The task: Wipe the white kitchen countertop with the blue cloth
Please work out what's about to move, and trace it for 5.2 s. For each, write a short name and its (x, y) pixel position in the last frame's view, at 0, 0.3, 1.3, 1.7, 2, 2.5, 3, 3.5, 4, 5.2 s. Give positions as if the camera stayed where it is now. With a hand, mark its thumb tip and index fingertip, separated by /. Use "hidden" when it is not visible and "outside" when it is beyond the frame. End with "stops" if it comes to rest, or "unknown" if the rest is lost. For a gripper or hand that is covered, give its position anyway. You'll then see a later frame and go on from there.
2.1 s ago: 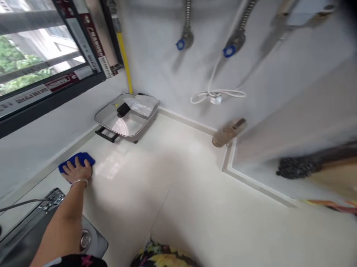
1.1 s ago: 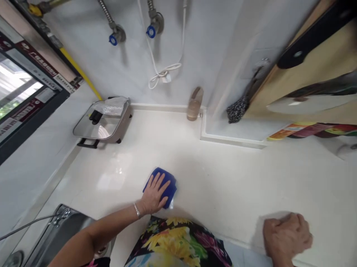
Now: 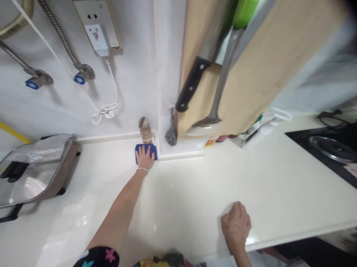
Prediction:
blue cloth: (146, 153) (150, 174) (214, 246) (219, 232) (254, 229) (288, 214) (228, 171) (172, 185) (217, 221) (222, 151)
left hand: (153, 154)/(149, 147) (156, 178)/(154, 167) (206, 238)/(212, 220) (147, 192)/(148, 182) (142, 192)/(139, 180) (143, 192)/(139, 179) (141, 192)/(137, 180) (139, 193)/(136, 182) (140, 192)/(136, 181) (139, 192)/(137, 178)
right hand: (229, 215)/(235, 203) (230, 214)/(236, 203) (232, 236)/(230, 219) (212, 235)/(214, 217) (248, 230)/(249, 214) (277, 207)/(286, 200) (220, 168)/(226, 161) (165, 189)/(169, 176) (212, 225)/(209, 208) (216, 149)/(221, 143)

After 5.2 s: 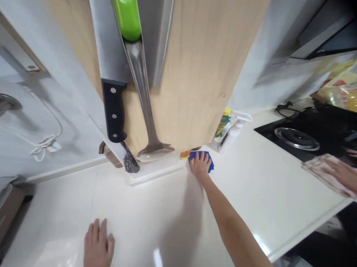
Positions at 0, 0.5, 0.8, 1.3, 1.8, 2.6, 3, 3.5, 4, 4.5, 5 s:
blue cloth: (201, 161) (199, 188) (193, 225) (204, 258) (195, 195) (155, 197) (129, 219) outside outside outside outside
left hand: (109, 237)/(104, 220) (110, 238)/(105, 223) (110, 240)/(105, 225) (111, 242)/(106, 225) (110, 240)/(106, 224) (111, 241)/(106, 224) (108, 241)/(106, 225) (96, 256)/(99, 237) outside outside outside
right hand: (194, 160)/(198, 153) (192, 188)/(195, 176) (185, 225)/(187, 208) (198, 260)/(195, 236) (188, 195)/(191, 182) (147, 197)/(153, 183) (121, 229)/(121, 210) outside outside/(219, 260) outside outside

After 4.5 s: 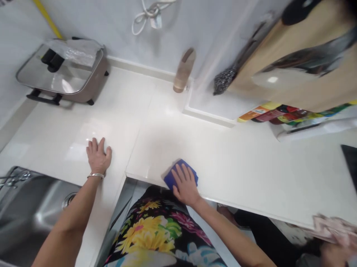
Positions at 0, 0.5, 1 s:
blue cloth: (181, 177) (134, 168) (123, 167)
right hand: (174, 187)/(172, 170) (129, 182)/(123, 166) (118, 179)/(110, 166)

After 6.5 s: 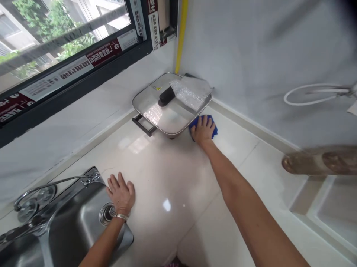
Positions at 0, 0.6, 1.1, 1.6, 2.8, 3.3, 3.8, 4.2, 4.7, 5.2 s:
blue cloth: (203, 128) (178, 162) (160, 152) (140, 133) (225, 193) (248, 253) (252, 259) (261, 204) (273, 173) (276, 170)
left hand: (128, 181)/(119, 173) (127, 183)/(118, 175) (127, 184)/(119, 175) (127, 185)/(119, 176) (126, 184)/(117, 174) (160, 178)/(158, 166) (185, 163)/(182, 150) (184, 162)/(181, 149) (184, 159)/(180, 148) (184, 159)/(179, 148)
right hand: (194, 126)/(200, 117) (170, 167)/(173, 153) (154, 158)/(153, 145) (140, 135)/(141, 124) (217, 192)/(223, 178) (243, 253)/(261, 245) (244, 259)/(244, 237) (251, 204)/(253, 188) (263, 173)/(266, 160) (264, 171)/(268, 159)

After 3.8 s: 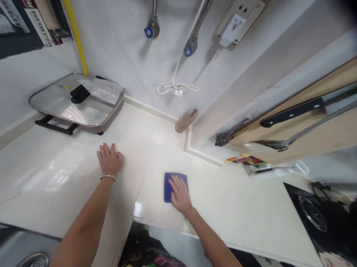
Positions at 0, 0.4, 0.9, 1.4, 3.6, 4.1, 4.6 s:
blue cloth: (176, 188) (173, 155) (174, 137) (175, 135) (219, 178) (222, 206) (233, 184)
right hand: (173, 192)/(169, 179) (168, 159)/(166, 150) (169, 140)/(168, 132) (169, 138)/(168, 131) (211, 179)/(215, 172) (215, 209)/(220, 198) (224, 184)/(226, 176)

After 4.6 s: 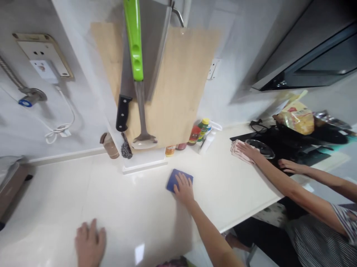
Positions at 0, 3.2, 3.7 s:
blue cloth: (180, 182) (184, 172) (180, 176)
white spray bottle: (208, 142) (188, 215) hidden
left hand: (108, 227)/(103, 215) (177, 184)/(181, 174) (177, 198)/(179, 189)
right hand: (177, 186)/(176, 176) (177, 223)/(189, 208) unknown

